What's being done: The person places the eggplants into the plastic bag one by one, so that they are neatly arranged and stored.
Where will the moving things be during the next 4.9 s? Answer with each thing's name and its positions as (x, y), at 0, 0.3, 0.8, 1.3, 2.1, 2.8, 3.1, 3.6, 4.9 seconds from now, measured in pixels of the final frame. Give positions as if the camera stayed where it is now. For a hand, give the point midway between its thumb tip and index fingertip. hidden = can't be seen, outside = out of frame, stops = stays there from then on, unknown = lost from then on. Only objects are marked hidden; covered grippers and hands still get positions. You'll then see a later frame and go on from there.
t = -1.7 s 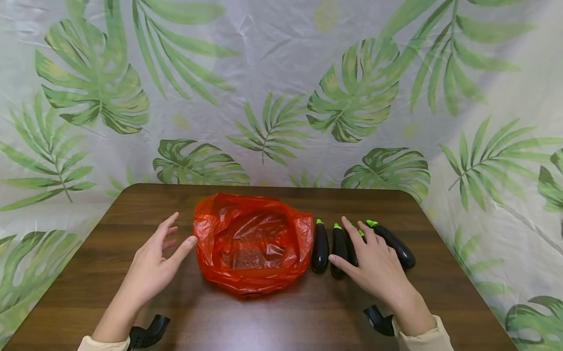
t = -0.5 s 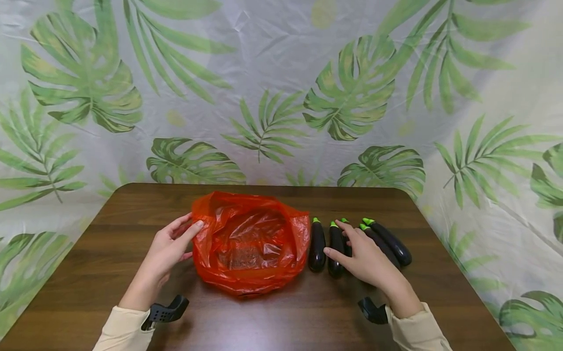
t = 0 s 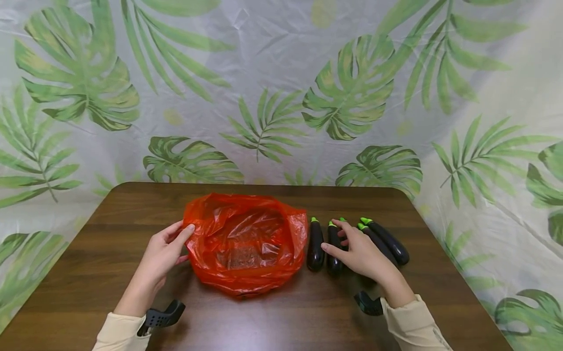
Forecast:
right hand: (330, 232) (331, 232) (332, 231) (331, 226) (323, 221) (319, 222) (316, 222) stops

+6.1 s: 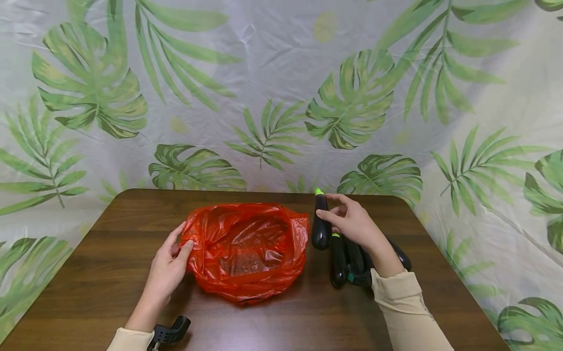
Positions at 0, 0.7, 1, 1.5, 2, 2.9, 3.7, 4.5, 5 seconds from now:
dark purple eggplant: (321, 221) (299, 215) (285, 215) (259, 222) (238, 235) (225, 249) (225, 255) stops
right hand: (324, 203) (302, 196) (288, 196) (262, 203) (240, 216) (228, 232) (227, 243) (230, 239) (234, 233)

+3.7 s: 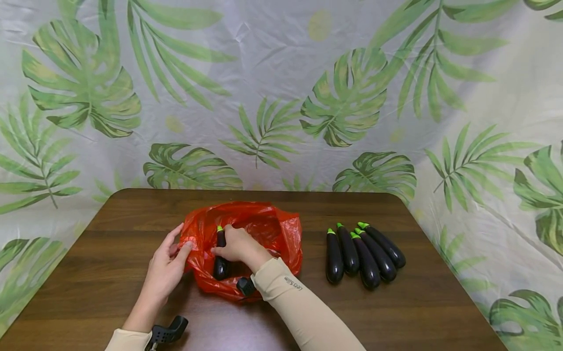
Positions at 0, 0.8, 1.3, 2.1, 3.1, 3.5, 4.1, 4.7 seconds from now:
right hand: (224, 242) (227, 237) (230, 232) (234, 214) (271, 200) (284, 199) (311, 201) (329, 216)

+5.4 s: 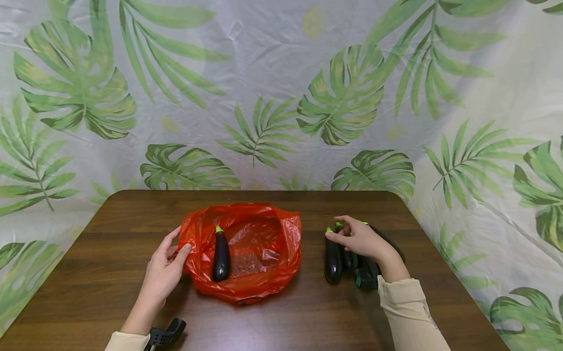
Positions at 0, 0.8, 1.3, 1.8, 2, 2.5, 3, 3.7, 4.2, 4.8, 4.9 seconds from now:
right hand: (333, 227) (332, 229) (332, 228) (329, 228) (327, 228) (322, 240) (320, 241) (318, 240) (317, 243) (316, 240) (318, 237)

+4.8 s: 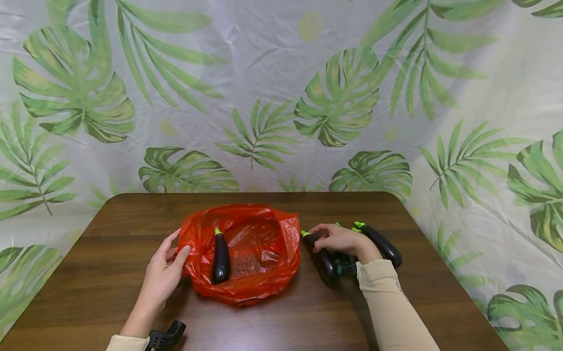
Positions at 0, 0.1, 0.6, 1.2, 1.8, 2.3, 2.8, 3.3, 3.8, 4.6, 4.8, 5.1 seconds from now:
dark purple eggplant: (320, 257) (320, 256) (328, 242) (330, 225) (291, 220) (264, 229) (248, 234) (239, 240) (239, 249) (239, 253) stops
right hand: (315, 240) (316, 237) (326, 223) (329, 206) (290, 200) (264, 209) (248, 214) (238, 220) (239, 230) (240, 237) (240, 238) (241, 241)

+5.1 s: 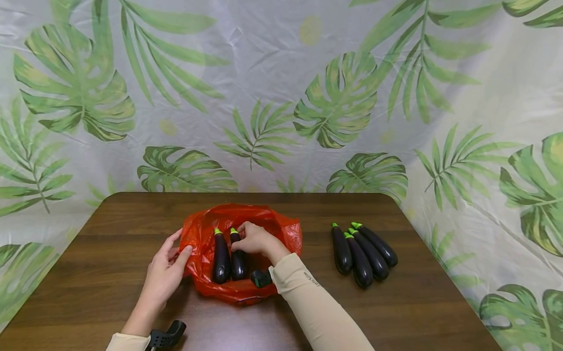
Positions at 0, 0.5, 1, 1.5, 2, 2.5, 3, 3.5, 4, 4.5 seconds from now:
right hand: (240, 241) (241, 242) (241, 241) (241, 237) (239, 224) (241, 216) (258, 203) (287, 195) (314, 198) (336, 207)

